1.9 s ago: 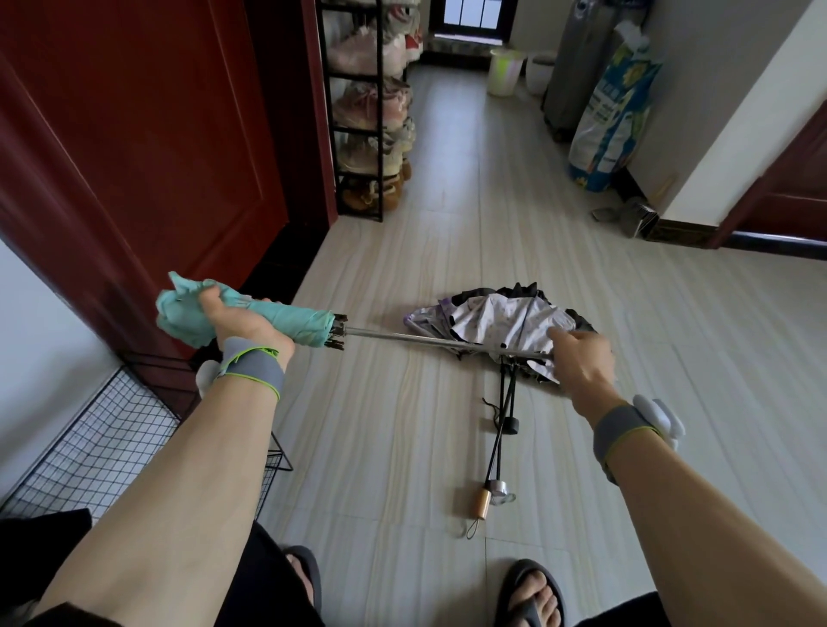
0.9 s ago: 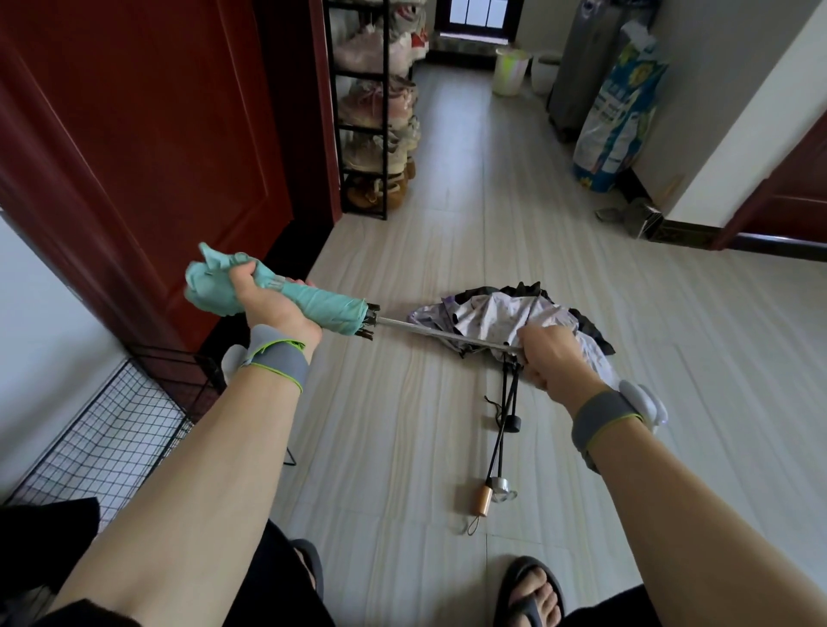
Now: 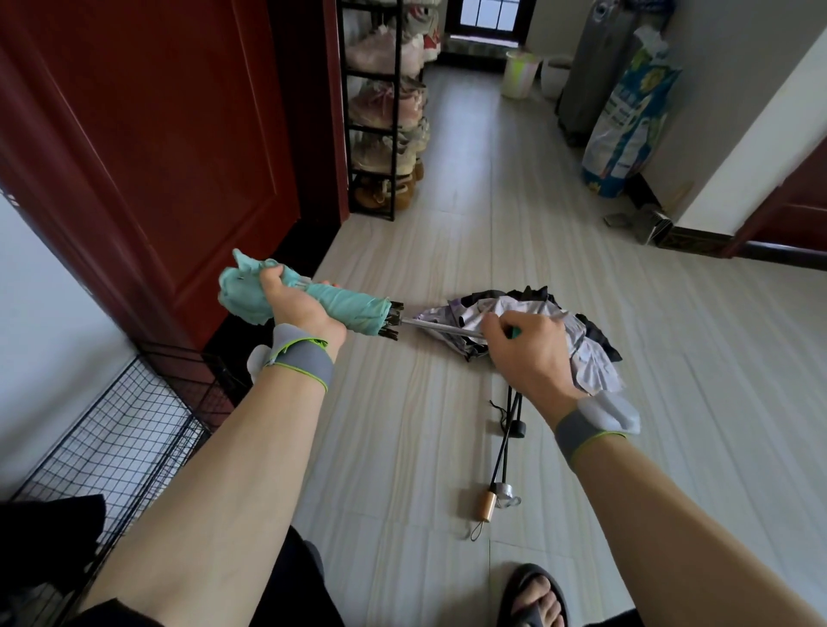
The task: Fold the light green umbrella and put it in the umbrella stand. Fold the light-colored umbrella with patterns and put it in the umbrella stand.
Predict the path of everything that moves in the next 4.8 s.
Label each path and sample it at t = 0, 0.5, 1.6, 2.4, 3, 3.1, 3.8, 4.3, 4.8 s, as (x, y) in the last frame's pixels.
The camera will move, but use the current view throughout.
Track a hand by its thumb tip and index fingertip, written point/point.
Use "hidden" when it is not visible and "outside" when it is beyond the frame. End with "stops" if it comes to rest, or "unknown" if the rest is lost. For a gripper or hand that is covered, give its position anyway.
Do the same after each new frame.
light green umbrella: (341, 305) (367, 304) (354, 302) (35, 386) (26, 449) (18, 449) (97, 469) stops
left hand: (288, 262)/(309, 284) (321, 255)/(334, 279) (332, 256)/(344, 277) (114, 510)/(102, 491) (85, 588)/(68, 577) (63, 619)/(45, 610) (90, 604)/(66, 575) (171, 445)/(177, 425) (408, 360)/(406, 342)
right hand: (492, 316)/(508, 350) (463, 302)/(468, 336) (398, 301)/(407, 309) outside outside outside outside (180, 361)/(175, 328) (484, 415)/(485, 399)

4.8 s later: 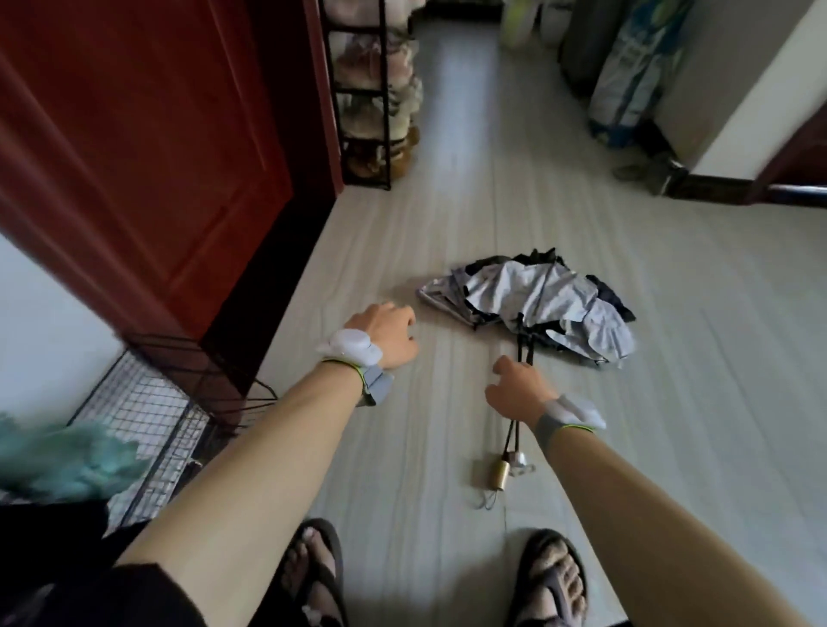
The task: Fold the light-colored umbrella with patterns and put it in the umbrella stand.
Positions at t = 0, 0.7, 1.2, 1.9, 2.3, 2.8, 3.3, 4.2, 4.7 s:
light patterned umbrella with wooden handle: (536, 300) (536, 300) (535, 292) (524, 204) (380, 201) (373, 227) (423, 272) (428, 283) (432, 286)
left hand: (414, 336)/(411, 318) (439, 436)/(440, 412) (426, 450)/(424, 445) (454, 206)/(409, 200) (376, 169)/(339, 224) (368, 230)/(364, 259) (385, 296)/(384, 295) (420, 299)/(404, 276) (425, 309)/(407, 291)
right hand: (496, 389)/(497, 371) (505, 429)/(523, 429) (525, 407)/(528, 419) (536, 381)/(539, 409) (498, 403)/(520, 423) (512, 418)/(528, 430) (536, 305)/(556, 306) (495, 299)/(507, 313) (523, 299)/(524, 315)

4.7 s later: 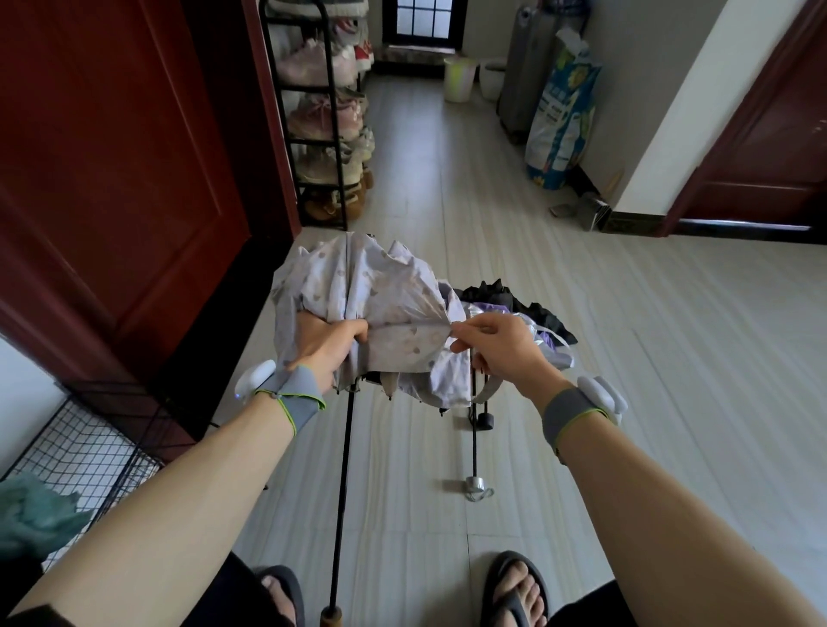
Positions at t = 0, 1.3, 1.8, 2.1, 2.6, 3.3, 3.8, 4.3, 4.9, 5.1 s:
light patterned umbrella with wooden handle: (375, 317) (440, 350) (411, 325) (377, 321) (459, 361) (422, 349) (442, 353) (432, 332) (399, 320) (396, 317)
left hand: (366, 339)/(351, 324) (406, 310)/(385, 296) (424, 335)/(401, 306) (416, 357)/(385, 312) (458, 331)/(451, 324) (427, 344)/(415, 331) (447, 372)/(418, 323) (439, 366)/(428, 333) (396, 346)/(394, 340) (396, 338)/(389, 333)
right hand: (454, 324)/(457, 339) (466, 317)/(468, 325) (444, 299)/(454, 319) (403, 306)/(434, 342) (462, 316)/(470, 328) (427, 298)/(449, 330) (446, 320)/(447, 324) (438, 301)/(427, 310) (461, 314)/(452, 326) (441, 310)/(446, 325)

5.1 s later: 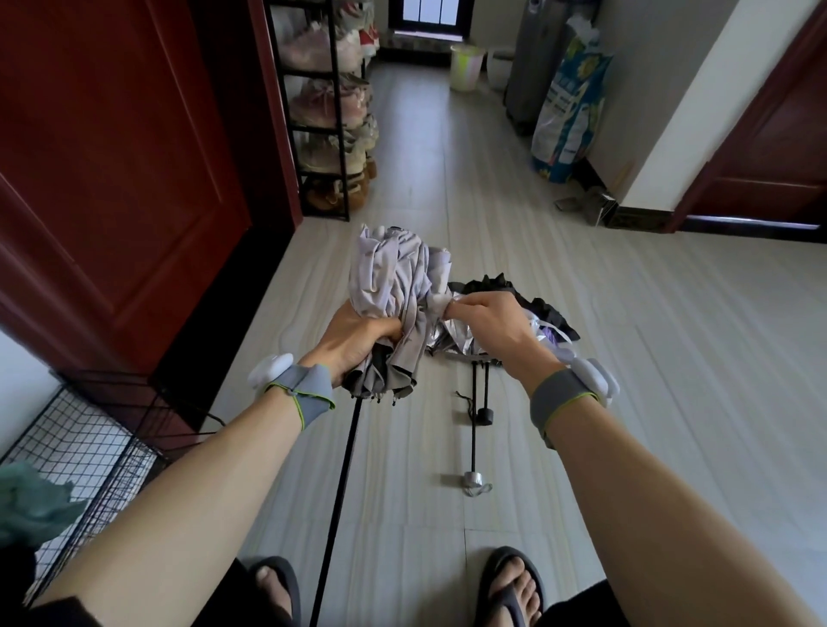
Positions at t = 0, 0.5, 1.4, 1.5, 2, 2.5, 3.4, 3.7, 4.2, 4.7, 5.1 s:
light patterned umbrella with wooden handle: (397, 310) (387, 310) (407, 320) (411, 324) (434, 321) (433, 317) (420, 309) (438, 321) (421, 305) (443, 314) (446, 311)
left hand: (396, 332)/(389, 327) (398, 330)/(390, 330) (383, 320)/(383, 314) (403, 312)/(392, 311) (436, 334)/(415, 303) (466, 332)/(436, 296) (415, 337)/(385, 312) (460, 360)/(418, 301) (420, 350)/(401, 328) (403, 369)/(399, 323) (462, 353)/(425, 309)
right hand: (443, 305)/(448, 320) (440, 300)/(437, 315) (440, 267)/(443, 290) (430, 267)/(428, 287) (398, 284)/(422, 309) (447, 298)/(439, 296) (393, 293)/(423, 339) (442, 285)/(444, 308) (424, 284)/(456, 326) (436, 297)/(448, 327) (455, 293)/(459, 312)

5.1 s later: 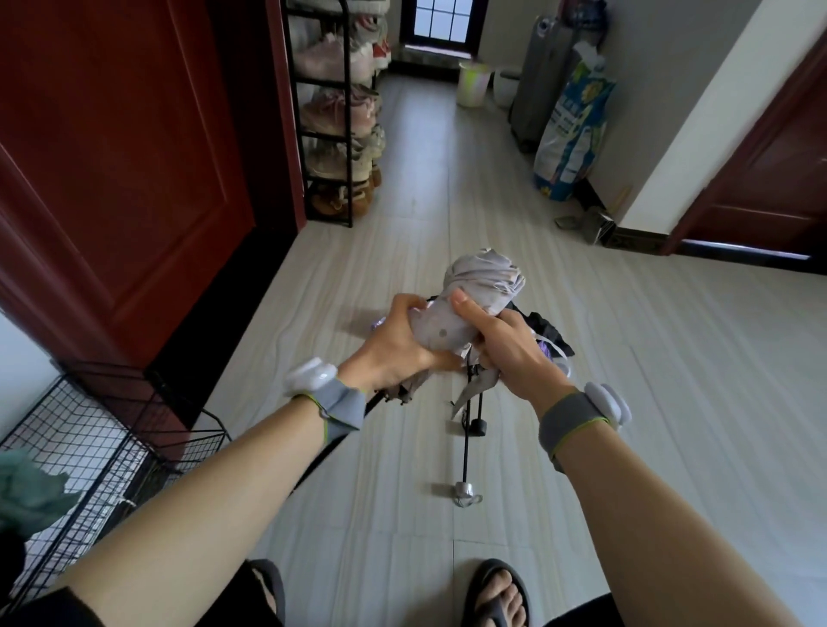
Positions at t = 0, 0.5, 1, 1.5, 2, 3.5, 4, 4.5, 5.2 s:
light patterned umbrella with wooden handle: (450, 321) (445, 320) (454, 321) (450, 320) (424, 311) (447, 323) (486, 360) (477, 350) (427, 306)
left hand: (463, 363)/(429, 318) (428, 350)/(412, 324) (415, 355)/(414, 323) (452, 367)/(451, 357) (430, 343)/(413, 327) (439, 370)/(427, 377) (450, 397)/(470, 421) (442, 395)/(436, 396) (430, 350)/(423, 345)
right hand: (459, 304)/(462, 323) (440, 298)/(453, 349) (439, 298)/(449, 334) (456, 296)/(469, 336) (469, 326)/(465, 347) (462, 351)/(451, 339) unknown

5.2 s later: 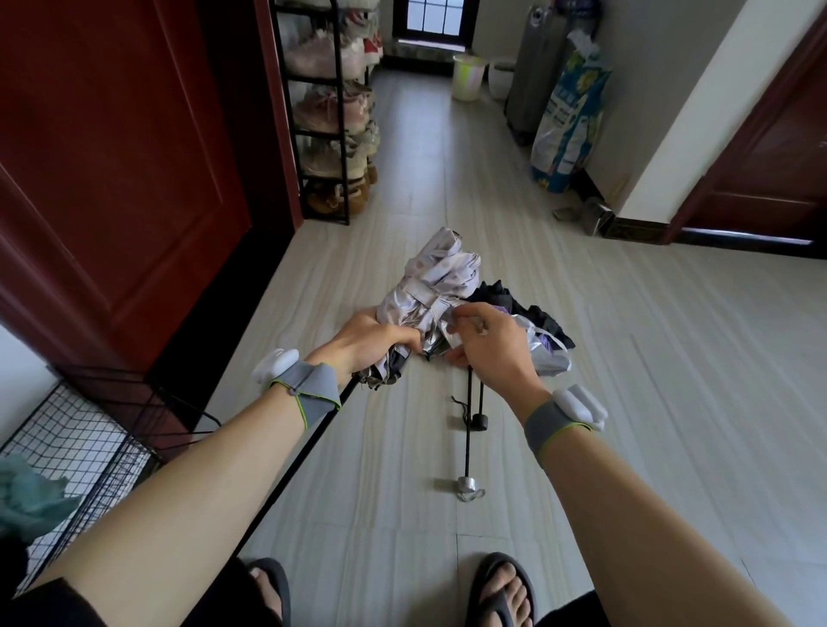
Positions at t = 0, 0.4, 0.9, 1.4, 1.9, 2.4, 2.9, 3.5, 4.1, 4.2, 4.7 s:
light patterned umbrella with wooden handle: (420, 301) (413, 297) (424, 304) (418, 293) (412, 314) (426, 320) (422, 316) (437, 312) (434, 323) (435, 324) (429, 314)
left hand: (424, 345)/(417, 341) (415, 347)/(409, 347) (421, 358)/(406, 366) (409, 347)/(400, 353) (411, 347)/(398, 327) (422, 361)/(398, 325) (401, 361)/(388, 326) (396, 341)/(399, 318) (400, 350)/(401, 333) (401, 348)/(402, 336) (412, 358)/(399, 325)
right hand: (467, 320)/(451, 315) (444, 319)/(443, 313) (470, 329)/(471, 336) (463, 317)/(466, 328) (438, 318)/(443, 340) (443, 322)/(439, 348) (446, 337)/(437, 353) (449, 326)/(448, 345) (453, 328)/(448, 357) (455, 324)/(451, 360) (469, 302)/(471, 318)

